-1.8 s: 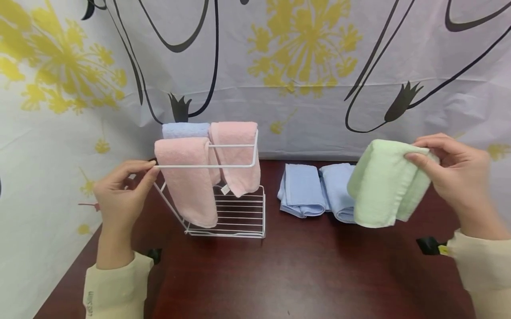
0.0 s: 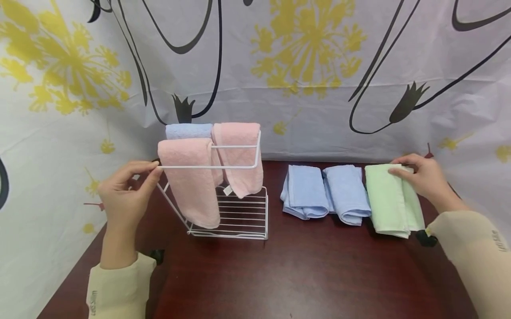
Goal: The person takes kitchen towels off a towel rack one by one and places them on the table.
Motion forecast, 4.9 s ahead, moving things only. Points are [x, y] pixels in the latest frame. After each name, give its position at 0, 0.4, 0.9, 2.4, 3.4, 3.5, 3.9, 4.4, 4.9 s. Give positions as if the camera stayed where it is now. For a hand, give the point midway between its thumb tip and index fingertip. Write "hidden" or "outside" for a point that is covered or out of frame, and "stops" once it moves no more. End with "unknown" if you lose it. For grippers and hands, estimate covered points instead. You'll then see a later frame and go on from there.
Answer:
right hand: [396, 167] [392, 169] [388, 173] [389, 173] [321, 158] [313, 154] [278, 139] [234, 133] [200, 140]

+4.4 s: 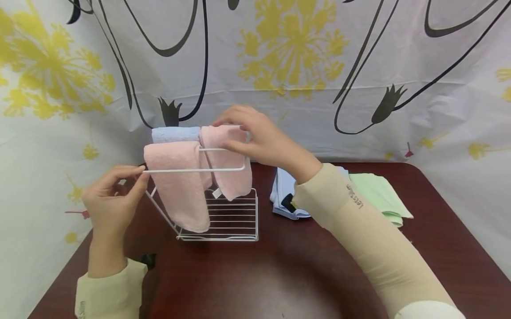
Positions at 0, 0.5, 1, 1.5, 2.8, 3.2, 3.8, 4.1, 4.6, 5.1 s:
long pink towel: [180, 184] [180, 184] [179, 185] [181, 185] [193, 179] [200, 178] [213, 169] [216, 163] [222, 154] [233, 136]
right hand: [222, 135] [187, 143] [179, 154] [179, 154] [191, 142] [205, 139] [226, 130] [235, 124] [250, 113] [273, 102]

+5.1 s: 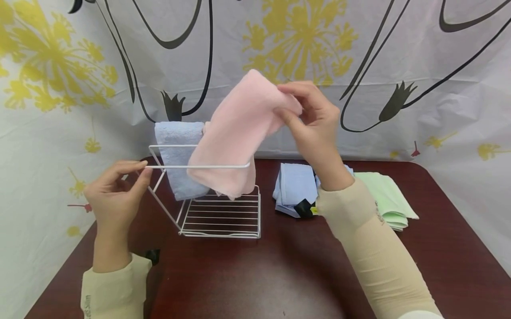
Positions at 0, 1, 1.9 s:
long pink towel: [238, 133] [274, 116] [318, 128]
right hand: [281, 98] [331, 98] [372, 106]

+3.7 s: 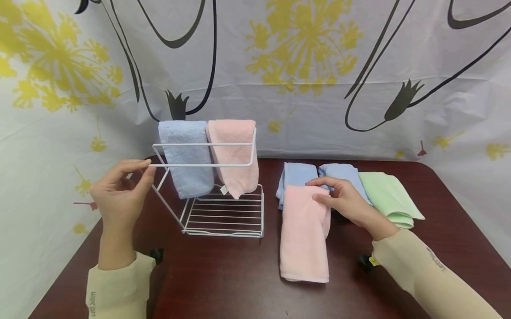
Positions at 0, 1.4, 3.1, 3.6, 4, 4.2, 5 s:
long pink towel: [305, 233] [301, 241] stops
right hand: [315, 192] [310, 199] [258, 124] [247, 125] [243, 124] [242, 122] [243, 118]

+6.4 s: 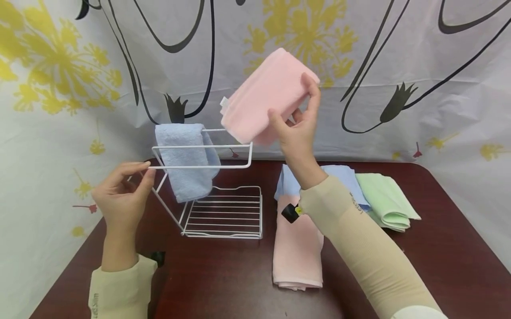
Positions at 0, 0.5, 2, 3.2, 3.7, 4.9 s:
pink towel with white tag: [267, 97] [293, 100] [333, 168] [346, 235] [348, 243] [346, 244]
right hand: [291, 92] [314, 94] [352, 154] [356, 214] [352, 224] [357, 226]

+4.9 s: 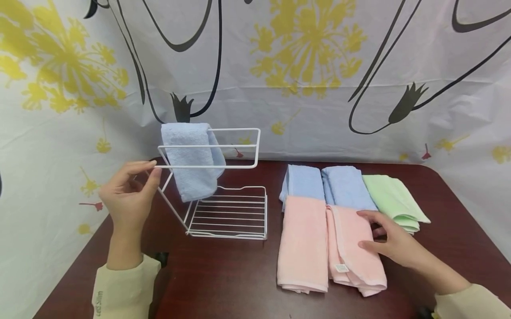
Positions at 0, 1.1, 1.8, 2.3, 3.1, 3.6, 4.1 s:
right hand: [364, 228] [351, 189] [320, 148] [292, 128] [227, 118] [209, 123] [201, 130]

